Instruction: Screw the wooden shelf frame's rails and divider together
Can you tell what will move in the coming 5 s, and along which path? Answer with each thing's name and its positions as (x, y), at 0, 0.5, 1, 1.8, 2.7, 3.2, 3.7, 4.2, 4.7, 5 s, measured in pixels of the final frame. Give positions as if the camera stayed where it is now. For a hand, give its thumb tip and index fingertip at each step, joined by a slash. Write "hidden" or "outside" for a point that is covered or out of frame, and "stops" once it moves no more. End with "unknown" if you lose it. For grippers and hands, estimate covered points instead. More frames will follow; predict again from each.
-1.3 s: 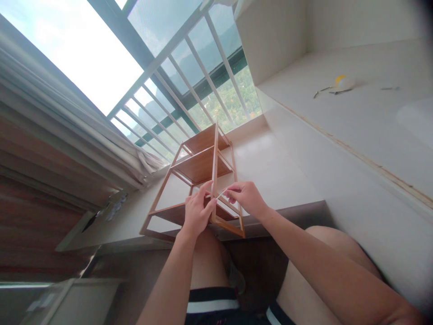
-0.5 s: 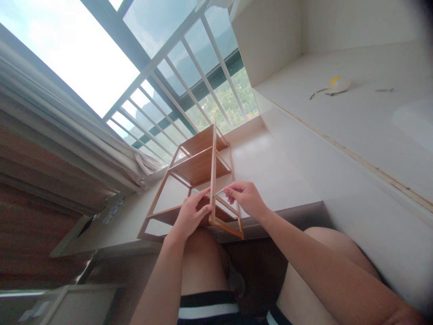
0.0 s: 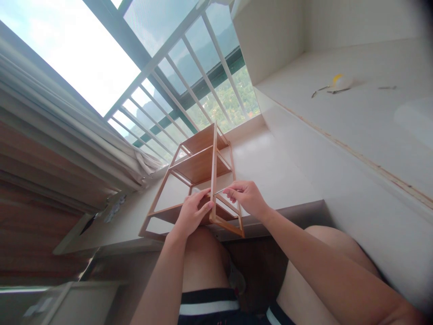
right hand: (224, 191)/(225, 197) (224, 195)/(225, 202) (224, 195)/(225, 203) (224, 198)/(232, 207) (224, 194)/(236, 203) (223, 189)/(236, 199) (224, 190)/(231, 199) (224, 194)/(225, 200) stops

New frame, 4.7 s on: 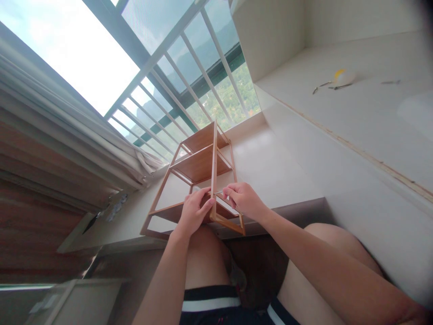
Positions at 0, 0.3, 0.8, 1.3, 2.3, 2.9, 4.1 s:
wooden shelf frame: (198, 177) (198, 177) (198, 177) (198, 177) (198, 177) (189, 186) (202, 188)
metal hex key: (221, 192) (221, 192) (220, 191) (220, 191) (224, 190) (230, 190) (242, 186)
left hand: (213, 199)/(212, 190) (213, 199)/(212, 192) (213, 199)/(214, 195) (213, 199)/(213, 196) (213, 197)/(214, 195) (206, 229)/(212, 230) (239, 214)/(250, 220)
right hand: (224, 190)/(225, 200) (228, 192)/(226, 197) (226, 192)/(223, 195) (227, 193)/(224, 197) (227, 191)/(223, 193) (234, 191)/(235, 194) (248, 187)/(245, 187)

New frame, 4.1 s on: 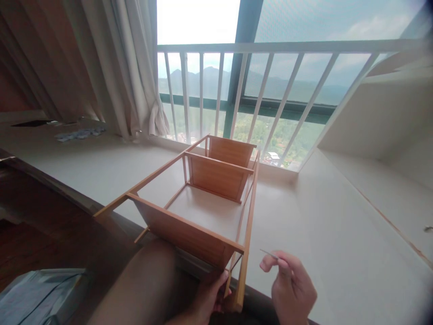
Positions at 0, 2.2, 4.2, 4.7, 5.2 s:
wooden shelf frame: (203, 200) (198, 192) hidden hidden (199, 196)
metal hex key: (269, 255) outside hidden hidden hidden
right hand: (281, 265)/(272, 259) outside (423, 226)/outside outside outside

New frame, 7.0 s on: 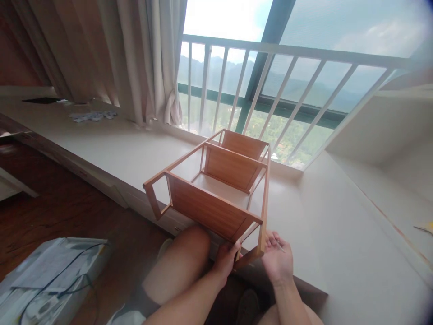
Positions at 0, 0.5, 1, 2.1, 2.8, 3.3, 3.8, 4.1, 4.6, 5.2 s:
wooden shelf frame: (220, 185) (221, 183) (223, 183) (216, 199) (221, 199) (223, 198) (227, 198) (228, 198) stops
small metal screw: (269, 237) (268, 237) (249, 248) (242, 243) (237, 244) (237, 243) stops
left hand: (240, 241)/(241, 253) (241, 242)/(243, 253) (242, 244)/(243, 252) (239, 241)/(240, 253) (232, 242)/(234, 255) stops
right hand: (276, 237)/(278, 242) (272, 231)/(272, 236) (248, 244)/(249, 247) (243, 245)/(244, 241) (237, 245)/(237, 245) (238, 245)/(237, 245) (240, 246)/(240, 248) (239, 246)/(239, 248) (242, 246)/(238, 245) (242, 244)/(238, 244)

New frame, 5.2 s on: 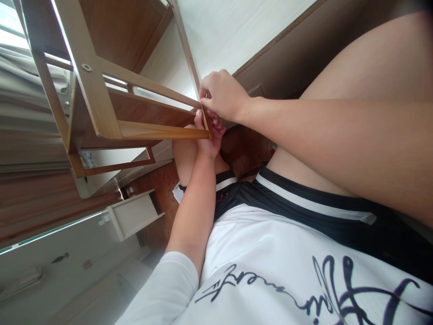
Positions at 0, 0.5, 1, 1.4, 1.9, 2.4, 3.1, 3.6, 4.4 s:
wooden shelf frame: (118, 79) (119, 79) (120, 81) (120, 83) (119, 82) (118, 83) (119, 82) (117, 81) (110, 63)
small metal screw: (202, 100) (202, 98) (203, 102) (205, 104) (204, 103) (203, 102) (206, 106) stops
right hand: (206, 99)/(204, 104) (209, 97)/(205, 104) (206, 105)/(207, 111) (212, 109)/(211, 116) (212, 107)/(206, 108) (205, 106)/(207, 102) (210, 114)/(210, 108) (209, 112)/(214, 112) (202, 114)/(210, 114)

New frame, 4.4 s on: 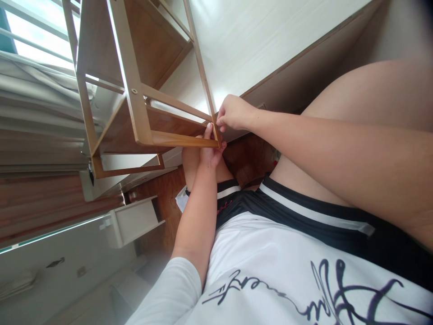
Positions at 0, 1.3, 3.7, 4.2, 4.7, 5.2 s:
wooden shelf frame: (142, 86) (145, 128) (186, 136) (178, 139) (172, 140) (173, 142)
left hand: (212, 124)/(216, 128) (210, 124)/(218, 130) (214, 116)/(231, 117) (214, 115)/(227, 116) (212, 116)/(224, 117) (212, 116)/(227, 121)
right hand: (213, 127)/(220, 127) (215, 124)/(223, 125) (249, 148)/(247, 149) (235, 139)/(239, 143) (233, 114)/(227, 116) (231, 127)/(234, 126)

